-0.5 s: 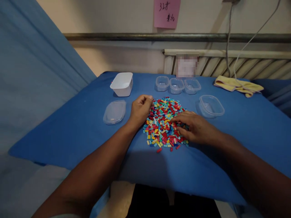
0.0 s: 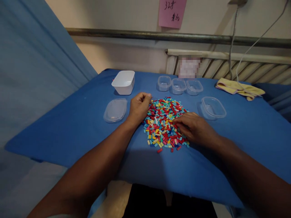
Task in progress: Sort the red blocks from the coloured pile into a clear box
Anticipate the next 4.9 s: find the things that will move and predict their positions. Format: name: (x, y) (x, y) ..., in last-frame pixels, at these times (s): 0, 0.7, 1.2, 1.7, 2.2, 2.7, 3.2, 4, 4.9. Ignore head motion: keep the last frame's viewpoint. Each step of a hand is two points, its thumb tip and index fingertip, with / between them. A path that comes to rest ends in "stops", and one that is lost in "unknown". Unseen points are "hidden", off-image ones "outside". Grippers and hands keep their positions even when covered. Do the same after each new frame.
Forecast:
left hand: (150, 95)/(151, 101) (150, 94)/(151, 99) (151, 95)/(151, 99) (151, 96)/(152, 101) (152, 96)/(152, 102) (175, 119)/(177, 112) (175, 121)/(174, 122) (154, 99)/(155, 100) (154, 100)/(156, 101)
right hand: (177, 126)/(172, 125) (212, 101)/(208, 99) (189, 112)/(182, 109) (188, 112)/(184, 109) (187, 117)/(184, 115) (179, 118)/(182, 115) (178, 118)/(180, 118) (186, 123)/(181, 122) (214, 103)/(211, 100)

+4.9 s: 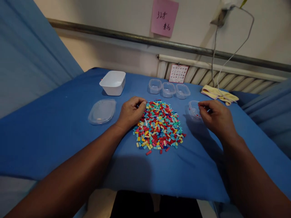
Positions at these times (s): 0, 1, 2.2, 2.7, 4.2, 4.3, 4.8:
clear plastic box: (196, 111) (187, 109) stops
right hand: (200, 108)/(197, 105) (187, 137)/(183, 137) (189, 128)/(186, 128) (190, 115)/(185, 113) (187, 121)/(182, 120) (181, 132)/(176, 132) (184, 133)/(179, 135)

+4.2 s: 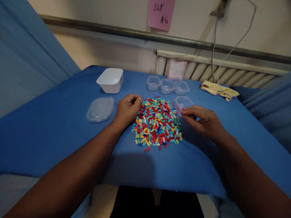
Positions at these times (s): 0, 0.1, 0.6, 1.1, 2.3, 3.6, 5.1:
right hand: (185, 117)/(180, 117) (179, 128)/(174, 129) (182, 129)/(177, 131) (184, 136)/(179, 136) (190, 111)/(188, 108) (177, 141)/(171, 142) (191, 110)/(188, 106)

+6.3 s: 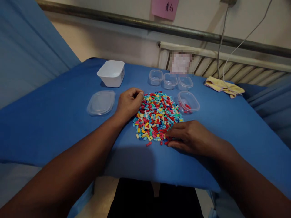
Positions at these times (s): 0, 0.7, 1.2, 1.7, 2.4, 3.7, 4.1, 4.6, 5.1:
small red block: (149, 144) (149, 144) (149, 144) (149, 144) (149, 144) (149, 145) (192, 102) hidden hidden
small red block: (167, 142) (165, 144) (165, 148) (163, 144) hidden hidden hidden hidden hidden
right hand: (168, 145)/(166, 141) (169, 148)/(169, 150) (168, 151)/(164, 152) (169, 145)/(166, 147) (197, 105)/(194, 103) (155, 147)/(152, 149) (194, 104)/(191, 101) (175, 123)/(169, 121) (175, 121)/(170, 120)

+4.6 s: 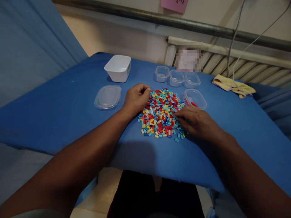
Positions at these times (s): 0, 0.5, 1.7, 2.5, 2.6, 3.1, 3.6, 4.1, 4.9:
right hand: (180, 120)/(174, 118) (180, 119)/(175, 117) (198, 107)/(195, 104) (188, 125)/(183, 126) (186, 126)/(181, 127) (192, 118)/(185, 115) (186, 115)/(182, 114) (189, 123)/(184, 123) (187, 122)/(181, 122)

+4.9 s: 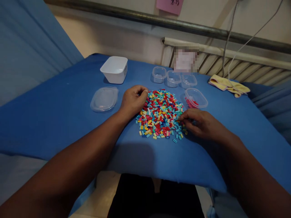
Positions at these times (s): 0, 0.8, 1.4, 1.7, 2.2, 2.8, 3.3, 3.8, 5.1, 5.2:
right hand: (185, 122)/(179, 123) (183, 119)/(180, 120) (183, 124)/(180, 124) (183, 125)/(179, 125) (199, 101)/(197, 98) (181, 116)/(179, 118) (176, 118)/(172, 118) (180, 119)/(172, 115) (170, 120)/(164, 119) (170, 121)/(164, 120)

